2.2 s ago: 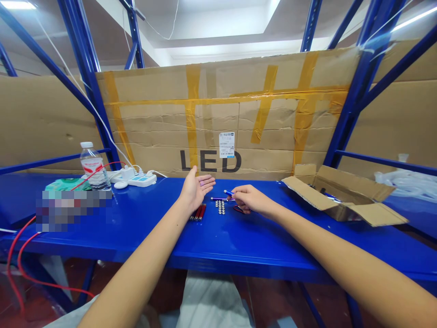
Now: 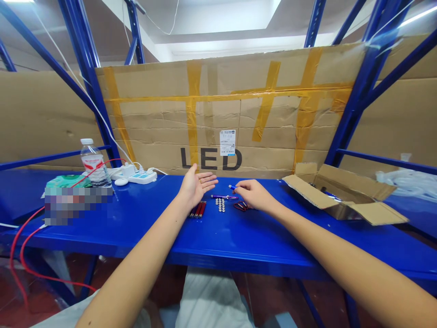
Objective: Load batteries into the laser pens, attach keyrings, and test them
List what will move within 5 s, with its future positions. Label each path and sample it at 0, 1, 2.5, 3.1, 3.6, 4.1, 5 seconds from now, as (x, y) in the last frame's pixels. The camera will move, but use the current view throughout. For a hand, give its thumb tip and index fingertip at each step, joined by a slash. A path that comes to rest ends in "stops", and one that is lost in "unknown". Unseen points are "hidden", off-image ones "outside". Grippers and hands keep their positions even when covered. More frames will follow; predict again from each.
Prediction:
blue laser pen: (236, 188) (237, 185) (223, 180) (222, 187) (222, 193) stops
left hand: (196, 164)/(211, 171) (196, 165)/(210, 172) (221, 183)/(224, 182) (215, 187)/(218, 187) (213, 193)/(218, 192) (217, 192)/(220, 193) (218, 195)/(220, 193)
right hand: (235, 189)/(235, 195) (237, 187)/(236, 193) (224, 184)/(220, 185) (232, 187)/(227, 186) (234, 190)/(230, 192) stops

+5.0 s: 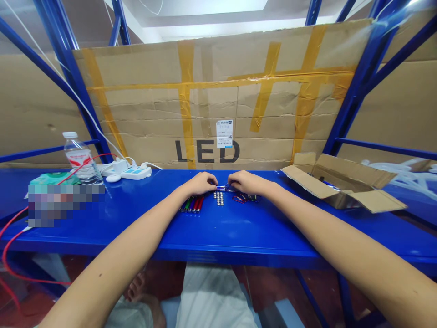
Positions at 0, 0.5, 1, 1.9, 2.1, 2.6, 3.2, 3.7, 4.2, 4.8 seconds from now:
red laser pen: (201, 203) (201, 203) (201, 203) (201, 203) (201, 203) (203, 207) (214, 207) (236, 184) (236, 186) (233, 189)
left hand: (216, 188)/(218, 187) (215, 187)/(219, 186) (216, 188)/(218, 187) (209, 184)/(211, 185) (202, 189)/(204, 191) (202, 192)/(203, 194) (205, 178)/(205, 181) (217, 198)/(220, 200) (217, 203)/(220, 205) (214, 202)/(220, 203)
right hand: (234, 184)/(230, 188) (231, 187)/(232, 188) (227, 191)/(223, 187) (230, 187)/(223, 186) (222, 190)/(214, 192) (209, 208)/(202, 212) (223, 219)/(221, 217) (238, 192)/(235, 184) (237, 192)/(234, 184) (233, 196)/(232, 194)

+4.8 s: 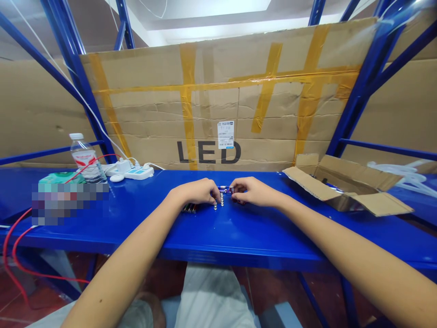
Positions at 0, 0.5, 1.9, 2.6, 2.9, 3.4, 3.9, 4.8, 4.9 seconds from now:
left hand: (214, 203)/(221, 204) (210, 204)/(214, 206) (227, 187)/(232, 188) (227, 184)/(230, 187) (215, 197)/(217, 199) (219, 206)/(216, 208) (216, 206)/(214, 207) (225, 186)/(226, 187) (217, 191)/(219, 194)

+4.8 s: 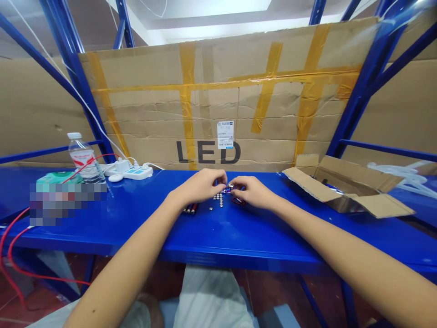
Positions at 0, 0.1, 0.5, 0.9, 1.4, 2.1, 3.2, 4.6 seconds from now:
left hand: (224, 186)/(226, 188) (216, 192)/(218, 195) (207, 209)/(210, 212) (213, 214)/(215, 213) (229, 188)/(233, 190) (199, 193)/(203, 196) (229, 182)/(229, 183) (229, 185)/(229, 185)

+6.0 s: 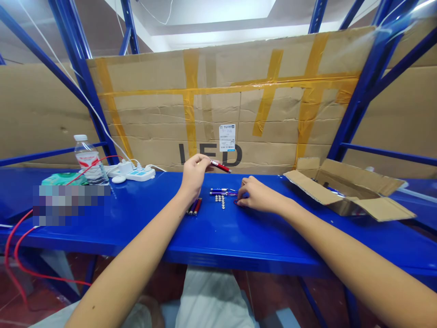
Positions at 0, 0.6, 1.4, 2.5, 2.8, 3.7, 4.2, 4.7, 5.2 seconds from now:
red laser pen: (219, 166) (207, 169) (219, 175) (226, 184) (228, 185) (229, 186) (231, 178) (234, 183) (238, 180)
keyring with clip: hidden (233, 210) (237, 186) (235, 183) (235, 185) (233, 186) (240, 180) hidden hidden
left hand: (211, 160)/(210, 161) (210, 160)/(210, 159) (229, 179)/(228, 177) (236, 190)/(238, 182) (235, 189)/(237, 180) (231, 191)/(230, 186) (229, 177)/(228, 182) (232, 174)/(233, 174) (201, 156)/(218, 165)
right hand: (238, 202)/(239, 201) (238, 211)/(237, 215) (238, 189)/(240, 185) (237, 181)/(240, 185) (237, 183)/(238, 188) (239, 189)/(233, 191) (244, 181)/(236, 179) (234, 184)/(239, 191) (239, 179)/(238, 186)

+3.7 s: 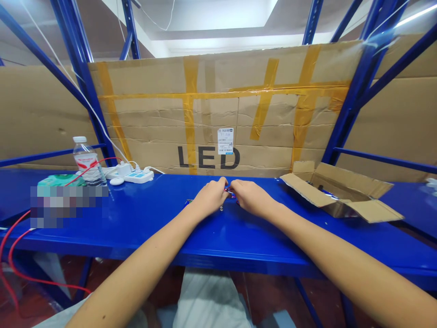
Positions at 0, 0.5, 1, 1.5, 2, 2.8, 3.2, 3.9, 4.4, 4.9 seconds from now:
red laser pen: (227, 189) (229, 181) (232, 186) (236, 183) (235, 183) (235, 184) (234, 183) (234, 184) (236, 182) (238, 183)
left hand: (229, 194)/(228, 188) (227, 180)/(226, 185) (230, 177)/(231, 177) (200, 159)/(217, 167) stops
right hand: (237, 192)/(231, 193) (241, 184)/(234, 181) (232, 186)/(237, 193) (237, 182)/(236, 189) (236, 182)/(235, 190) (235, 184)/(233, 189) (236, 184)/(234, 190) (236, 185)/(236, 192) (238, 182)/(239, 190) (239, 182)/(241, 191)

